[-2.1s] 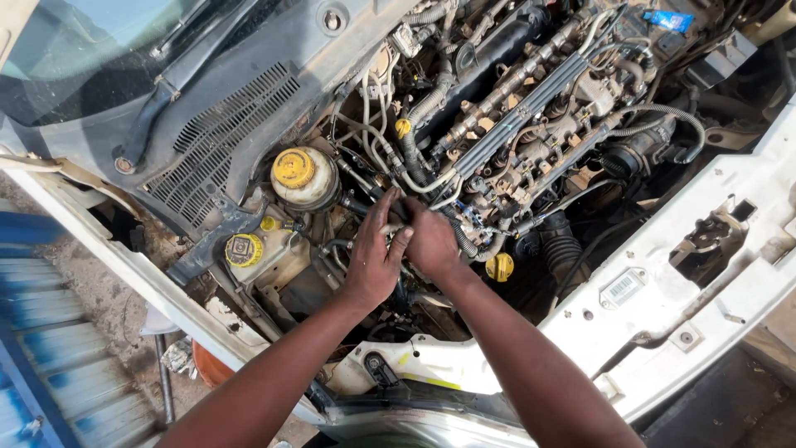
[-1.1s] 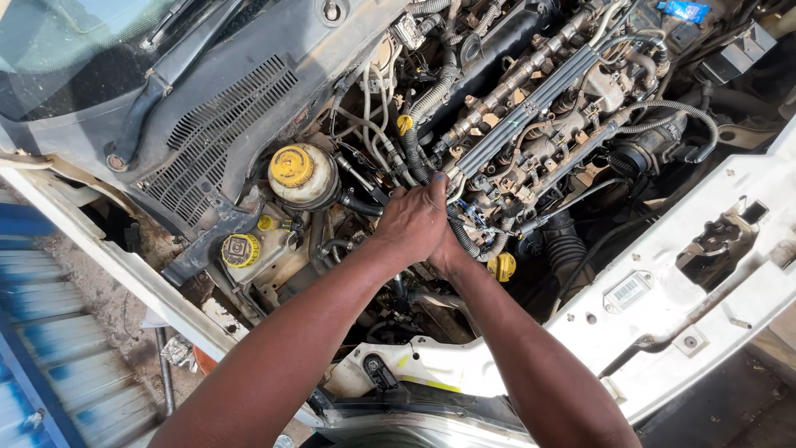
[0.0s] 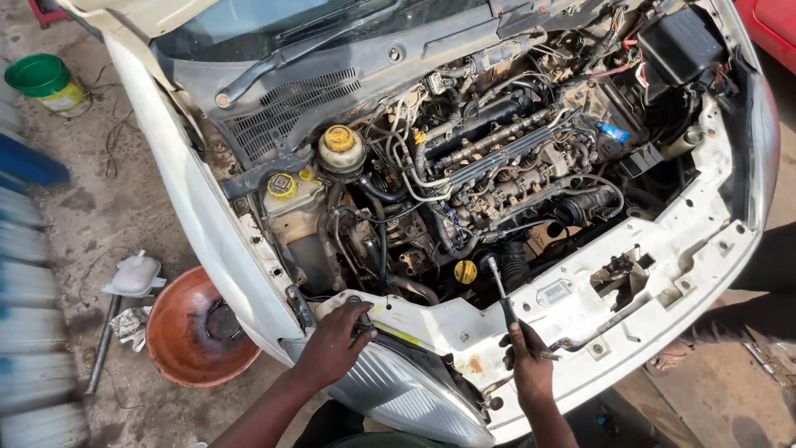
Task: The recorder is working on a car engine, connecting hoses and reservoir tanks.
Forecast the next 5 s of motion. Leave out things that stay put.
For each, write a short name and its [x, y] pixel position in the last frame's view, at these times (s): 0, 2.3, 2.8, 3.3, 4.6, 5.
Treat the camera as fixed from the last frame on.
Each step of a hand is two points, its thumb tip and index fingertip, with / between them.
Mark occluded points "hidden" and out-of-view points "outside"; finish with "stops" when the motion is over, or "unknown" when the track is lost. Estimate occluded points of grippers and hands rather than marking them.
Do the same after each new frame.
white coolant reservoir with blue cap: [134, 274] [89, 278] [118, 253] [120, 244] [156, 324] [87, 329]
black-handled socket driver: [507, 309] hidden hidden hidden [500, 374] [500, 374]
small chrome ratchet wrench: [542, 356] hidden hidden hidden [467, 375] [467, 375]
left hand: [373, 334]/[366, 305] [169, 298]/[149, 295] [151, 262]/[152, 247] [153, 314]/[148, 307] [65, 381]/[132, 323] [32, 366]/[76, 334]

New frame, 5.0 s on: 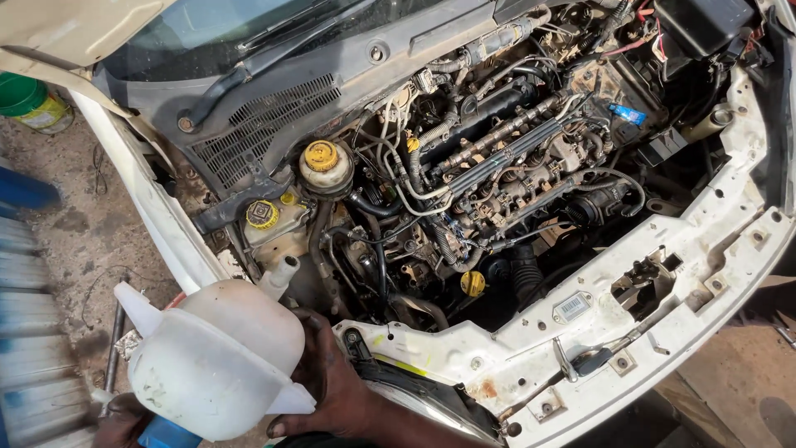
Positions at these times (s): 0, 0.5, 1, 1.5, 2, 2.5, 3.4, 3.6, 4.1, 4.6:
white coolant reservoir with blue cap: [218, 358] [203, 356] [178, 350] [254, 300] [241, 287] [322, 287] [260, 295] [243, 303] [262, 297] [291, 296]
dark rubber coolant hose: [414, 306] [411, 312] [414, 286] [411, 286] [430, 284] [406, 307] [363, 320] [358, 327] [371, 297] [382, 309]
left hand: [127, 392]/[152, 352] [2, 388]/[47, 356] [2, 324]/[48, 309] [188, 254]/[211, 246] [163, 248]/[205, 251] [293, 241]/[299, 222] [215, 263]/[218, 243] [169, 273]/[206, 258] [203, 265]/[218, 250] [274, 270]/[280, 232]
right hand: [281, 429]/[294, 305] [393, 295]/[395, 285] [416, 296]/[425, 301] [417, 313]/[427, 309] [441, 311]/[452, 310] [413, 296]/[414, 281] [376, 327]/[404, 324] [383, 335]/[388, 328] [372, 321]/[373, 316] [372, 320]/[382, 318]

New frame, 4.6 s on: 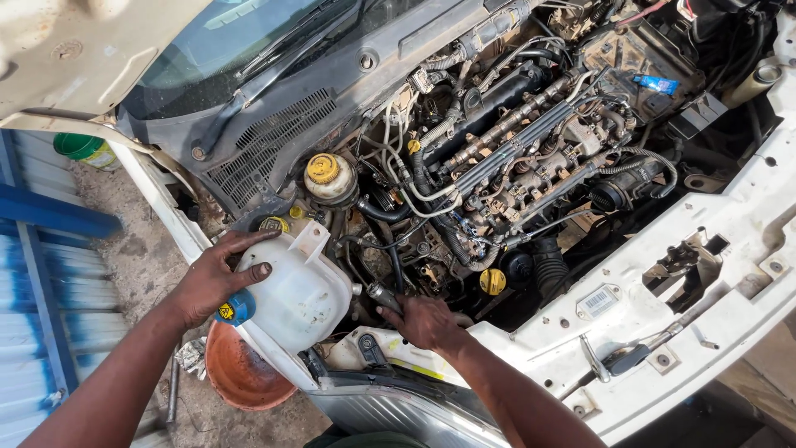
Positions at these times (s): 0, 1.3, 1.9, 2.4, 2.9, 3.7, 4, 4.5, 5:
white coolant reservoir with blue cap: [294, 292] [303, 303] [313, 293] [322, 292] [313, 316] [329, 332] [343, 312] [342, 303] [329, 281]
dark rubber coolant hose: [388, 300] [386, 305] [386, 309] [391, 306] [374, 328] [388, 331] [394, 320] [394, 320] [388, 303]
left hand: [274, 270]/[280, 234] [281, 298]/[286, 246] [295, 305]/[307, 243] [303, 305]/[328, 243] [292, 319]/[309, 280] [309, 330]/[320, 294] [314, 346]/[342, 280] [325, 323]/[346, 267] [321, 273]/[324, 228]
right hand: [380, 310]/[394, 308] [382, 318]/[398, 313] [384, 321]/[401, 316] [389, 321]/[402, 311] [411, 308]/[397, 312] [400, 333]/[404, 323] [389, 334]/[399, 318] [377, 296]/[368, 307] [375, 304]/[377, 288]

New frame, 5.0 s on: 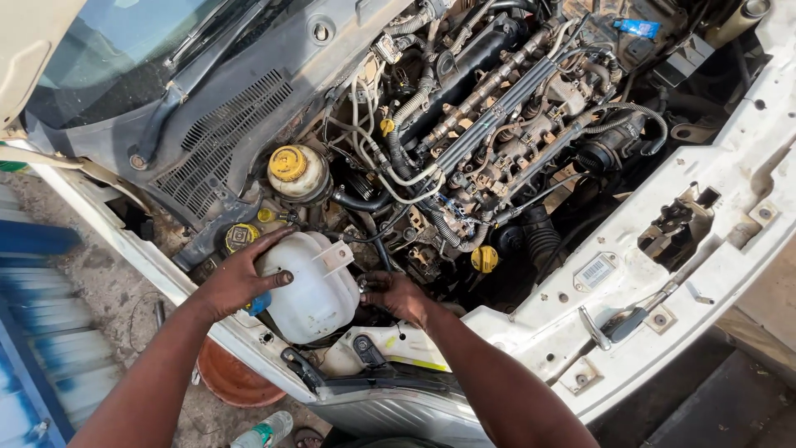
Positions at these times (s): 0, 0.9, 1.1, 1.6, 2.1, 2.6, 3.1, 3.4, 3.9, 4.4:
white coolant reservoir with blue cap: [307, 286] [285, 272] [282, 271] [325, 265] [297, 269] stops
black-handled socket driver: [629, 321] [629, 321] [629, 321] [641, 315] [589, 327] [459, 446] [541, 416] [591, 427] outside outside
small chrome ratchet wrench: [595, 330] [595, 330] [595, 330] [605, 321] [554, 391] outside hidden hidden hidden hidden
left hand: [297, 279]/[295, 228] [277, 258]/[273, 228] [275, 247]/[273, 224] [310, 237]/[296, 213] [403, 301]/[397, 273] [418, 335]/[437, 329] [413, 385]/[408, 366] [364, 425]/[362, 409] [341, 423]/[345, 405] outside
right hand: [362, 300]/[363, 282] [675, 293]/[678, 287] [664, 299]/[665, 297] [624, 287]/[636, 306] [594, 282]/[581, 270] [457, 359]/[442, 365] [539, 340]/[518, 327] [592, 370]/[571, 358] [517, 373]/[502, 357] outside

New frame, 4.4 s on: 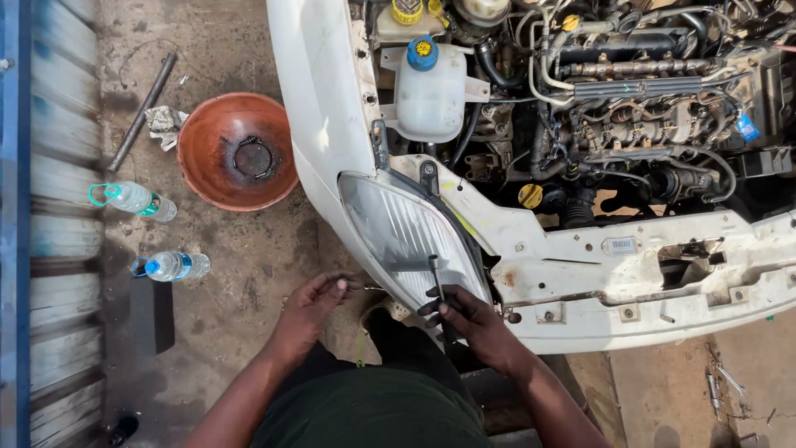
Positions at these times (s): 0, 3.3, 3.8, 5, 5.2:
black-handled socket driver: [443, 305] hidden [271, 264] [378, 337] [375, 337]
small metal bolt: [667, 319] [604, 342] [609, 371] hidden hidden
right hand: [440, 303]/[428, 294] [600, 343]/[618, 326] [597, 357]/[596, 364] [444, 303]/[437, 267] [446, 300]/[439, 264]

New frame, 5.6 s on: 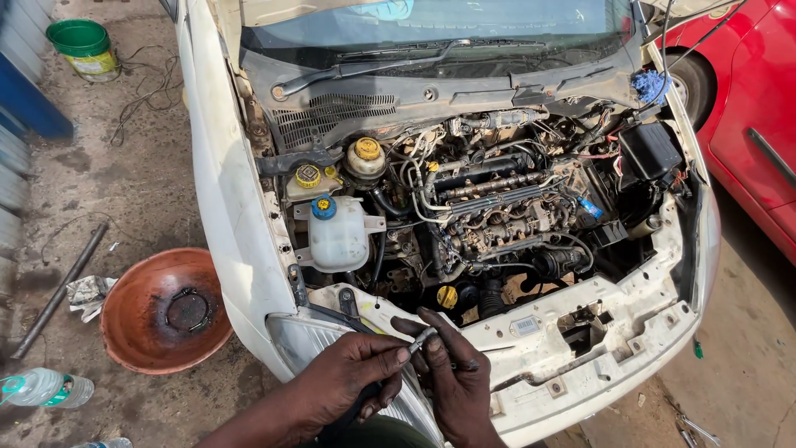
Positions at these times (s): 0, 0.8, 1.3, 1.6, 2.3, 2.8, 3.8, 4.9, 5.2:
black-handled socket driver: [383, 377] [361, 297] [382, 316] [381, 342] [405, 326] hidden hidden [435, 307] [432, 305]
small chrome ratchet wrench: hidden [422, 365] [425, 362] [426, 383] [437, 348] hidden hidden hidden hidden
left hand: [404, 346]/[402, 382] [338, 280]/[342, 273] [361, 295]/[361, 286] [370, 313]/[367, 309] [354, 315]/[349, 297] [314, 284]/[319, 240] [311, 281]/[329, 247] [335, 316]/[335, 313] [340, 319]/[340, 316]
right hand: [432, 341]/[421, 311] [436, 335]/[417, 306] [444, 341]/[427, 321] [424, 371]/[415, 333] [409, 346]/[411, 325] [403, 294]/[394, 280] [406, 283]/[396, 283] [436, 325]/[447, 308] [433, 323]/[443, 307]

